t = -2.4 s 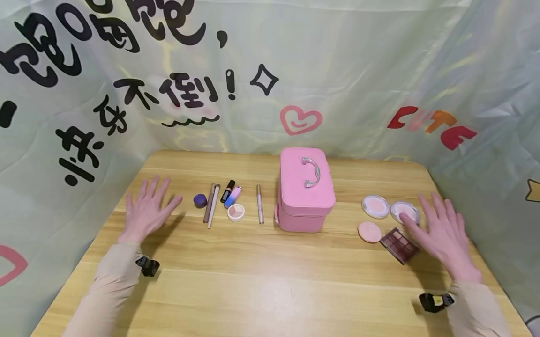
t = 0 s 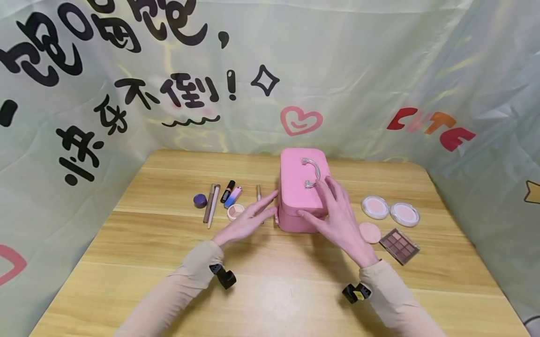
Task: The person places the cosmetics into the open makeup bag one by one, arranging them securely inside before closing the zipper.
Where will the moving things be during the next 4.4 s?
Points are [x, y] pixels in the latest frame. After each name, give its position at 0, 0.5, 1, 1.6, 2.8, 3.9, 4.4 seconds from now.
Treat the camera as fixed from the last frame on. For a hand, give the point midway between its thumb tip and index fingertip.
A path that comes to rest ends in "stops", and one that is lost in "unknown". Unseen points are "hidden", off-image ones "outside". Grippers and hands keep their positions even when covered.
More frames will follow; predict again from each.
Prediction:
pink makeup case: [305, 193] [304, 193] [305, 192] [307, 191] [317, 190] [323, 190] [322, 190]
left hand: [281, 199] [285, 200] [291, 194] [298, 188] [284, 196] [278, 199] [244, 190]
right hand: [312, 199] [313, 198] [314, 194] [323, 181] [365, 175] [379, 182] [382, 185]

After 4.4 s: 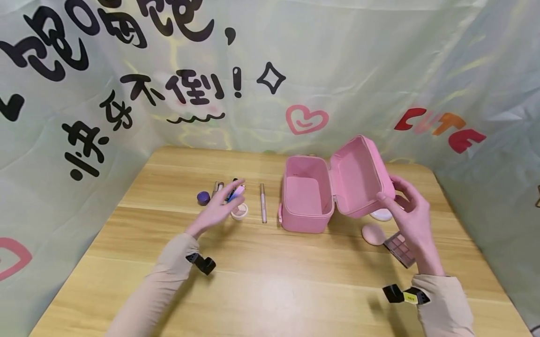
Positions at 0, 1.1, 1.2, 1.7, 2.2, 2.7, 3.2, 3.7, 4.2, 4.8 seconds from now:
pink and blue cosmetic tube: [237, 194] [237, 194] [237, 194] [237, 194] [237, 194] [239, 192] [239, 192] [241, 181] [258, 170] [290, 164]
left hand: [248, 189] [208, 185] [210, 186] [220, 194] [239, 194] [243, 196] [244, 193] [246, 180] [261, 167] [293, 161]

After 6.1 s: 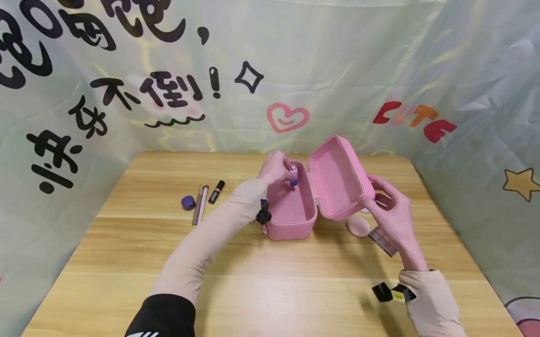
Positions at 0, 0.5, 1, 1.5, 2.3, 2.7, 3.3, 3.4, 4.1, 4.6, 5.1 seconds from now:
left hand: [298, 174] [297, 178] [297, 179] [297, 173] [299, 172] [299, 170] [293, 171] [295, 165] [251, 175] [237, 184] [221, 185]

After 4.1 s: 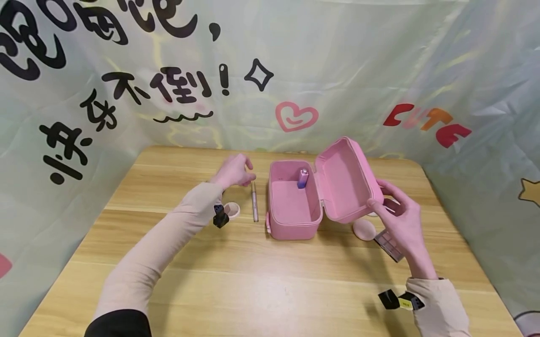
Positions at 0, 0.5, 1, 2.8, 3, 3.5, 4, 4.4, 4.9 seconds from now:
black lipstick tube: [224, 189] [224, 189] [224, 189] [238, 176] [242, 171] [255, 163] [276, 158] [288, 162] [290, 175]
left hand: [257, 173] [244, 182] [228, 182] [243, 169] [247, 164] [260, 157] [281, 153] [292, 158] [295, 169]

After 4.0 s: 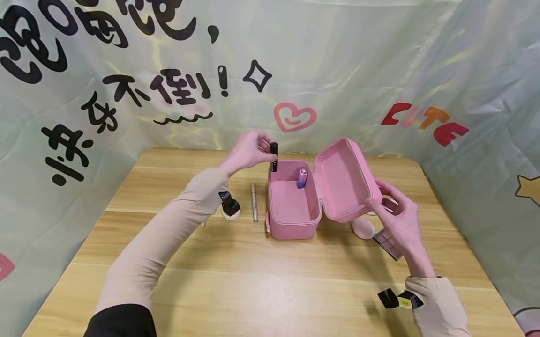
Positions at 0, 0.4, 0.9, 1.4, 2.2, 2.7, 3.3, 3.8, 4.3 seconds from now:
black lipstick tube: [274, 157] [285, 161] [288, 174] [291, 178] [294, 177] stops
left hand: [280, 153] [291, 158] [294, 169] [297, 171] [297, 170] [299, 172] [296, 171] [301, 163] [268, 155]

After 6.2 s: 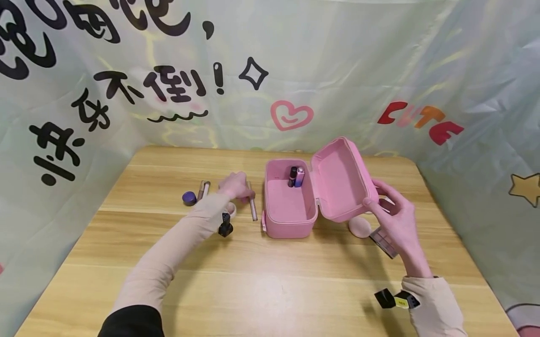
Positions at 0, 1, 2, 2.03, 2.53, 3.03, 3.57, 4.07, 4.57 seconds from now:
silver makeup pen: [252, 201] [251, 188] [273, 178] [275, 179] [285, 192] [295, 204] [299, 204] [290, 203] hidden
left hand: [254, 198] [255, 182] [275, 172] [276, 173] [288, 184] [295, 196] [301, 204] [291, 196] [289, 184]

